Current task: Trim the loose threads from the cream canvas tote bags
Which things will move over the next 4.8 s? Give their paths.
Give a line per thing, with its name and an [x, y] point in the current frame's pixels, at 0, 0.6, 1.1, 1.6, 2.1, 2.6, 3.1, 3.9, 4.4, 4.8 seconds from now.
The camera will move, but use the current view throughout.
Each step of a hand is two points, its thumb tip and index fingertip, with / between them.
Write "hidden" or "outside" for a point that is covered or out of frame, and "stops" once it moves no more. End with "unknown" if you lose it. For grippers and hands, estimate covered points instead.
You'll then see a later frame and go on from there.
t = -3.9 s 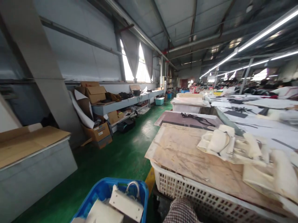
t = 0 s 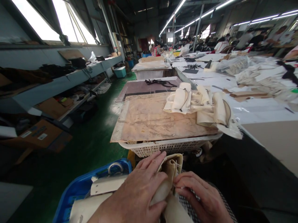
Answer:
cream bag with white inner label: [170, 193] [169, 190] [170, 197] [172, 192] [173, 193] [167, 202] [160, 212] [176, 206] [171, 184] [181, 221]
left hand: [160, 198]/[168, 184] [158, 171]/[162, 181] [160, 173]/[165, 183] [162, 176]/[166, 186] [164, 178]/[169, 177] [170, 169]/[173, 174] [165, 179]/[174, 196] [168, 185]/[183, 182] [159, 193]/[182, 159] [157, 211]/[177, 172]
right hand: [180, 190]/[176, 191] [179, 199]/[179, 202] [177, 181]/[175, 167] [183, 172]/[178, 170] [187, 170]/[174, 168] [191, 172]/[179, 169] [194, 172]/[182, 172] [185, 172]/[187, 174] [176, 178]/[175, 176] [173, 190]/[177, 188]

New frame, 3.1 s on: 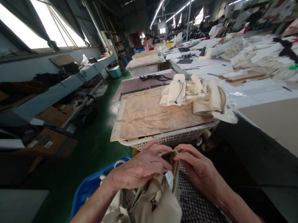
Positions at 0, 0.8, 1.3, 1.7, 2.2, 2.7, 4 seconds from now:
cream bag with white inner label: [154, 198] [168, 192] [163, 173] [173, 204] [165, 200] [165, 190] [163, 187]
left hand: [158, 169]/[166, 183] [161, 175]/[174, 169] [154, 183]/[172, 149] [153, 198]/[168, 161] [146, 187]/[157, 175] [145, 185]/[159, 175] [151, 166]/[157, 173]
right hand: [186, 160]/[175, 161] [177, 161]/[180, 162] [166, 167]/[167, 165] [165, 178]/[170, 176] [178, 174]/[168, 167] [171, 168]/[168, 164] [171, 169]/[164, 163]

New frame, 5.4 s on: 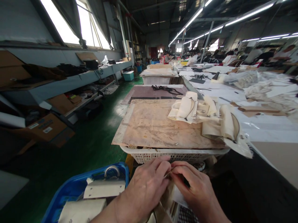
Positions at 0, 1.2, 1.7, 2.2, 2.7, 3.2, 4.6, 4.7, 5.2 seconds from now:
cream bag with white inner label: [168, 204] [167, 197] [170, 198] [167, 196] [167, 195] [164, 195] outside outside [157, 222]
left hand: [165, 179]/[171, 174] [168, 171]/[170, 171] [173, 169]/[174, 176] [170, 168]/[171, 174] [170, 166]/[169, 173] [168, 165]/[166, 166] outside outside [138, 207]/[142, 205]
right hand: [177, 172]/[171, 176] [183, 172]/[176, 172] [184, 173]/[178, 175] [181, 172]/[175, 175] [181, 171]/[176, 174] [180, 171]/[178, 174] [176, 173]/[174, 169] [175, 174]/[173, 170] [173, 172]/[171, 170]

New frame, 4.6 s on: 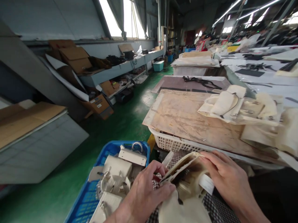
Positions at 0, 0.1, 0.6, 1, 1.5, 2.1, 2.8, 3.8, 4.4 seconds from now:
cream bag with white inner label: [184, 193] [183, 194] [179, 185] [180, 174] [178, 175] [183, 172] [180, 174] [184, 174] [184, 174]
left hand: [169, 187]/[165, 180] [169, 188]/[165, 182] [164, 170]/[167, 170] [165, 160]/[169, 163] [173, 159]/[177, 154] [176, 160]/[173, 167] [178, 154]/[175, 162] [181, 149]/[178, 159] [183, 150]/[178, 160]
right hand: [203, 158]/[199, 155] [202, 158]/[199, 156] [199, 156]/[196, 155] [198, 153]/[193, 154] [197, 153]/[194, 152] [196, 151]/[190, 154] [192, 154]/[187, 156] [194, 155]/[190, 154] [194, 158]/[186, 152]

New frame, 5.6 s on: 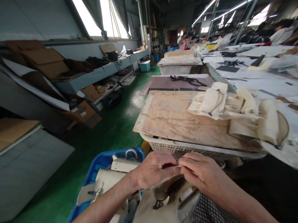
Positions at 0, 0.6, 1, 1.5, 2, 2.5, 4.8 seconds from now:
cream bag with white inner label: [167, 199] [170, 200] [172, 200] [166, 194] [165, 190] [173, 193] [194, 212]
left hand: [180, 172]/[177, 173] [167, 180]/[168, 181] [160, 186]/[161, 176] [154, 177]/[156, 175] [159, 177]/[158, 177] [170, 169]/[170, 175] [179, 175]/[195, 176]
right hand: [184, 166]/[185, 176] [188, 165]/[188, 174] [188, 162]/[186, 168] [183, 160]/[182, 161] [181, 160]/[179, 164] [184, 165]/[180, 170] [209, 215]/[216, 196]

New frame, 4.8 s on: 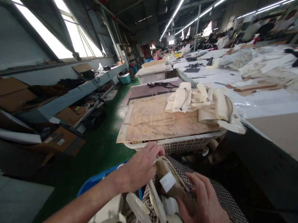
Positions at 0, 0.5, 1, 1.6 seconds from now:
cream bag with white inner label: [167, 195] [166, 187] [167, 184] [166, 187]
left hand: [150, 168]/[163, 163] [167, 165]/[169, 166] [175, 158]/[171, 164] [172, 163]/[168, 165]
right hand: [183, 194]/[186, 176] [183, 186]/[177, 175] [181, 182]/[176, 169] [180, 180]/[174, 167]

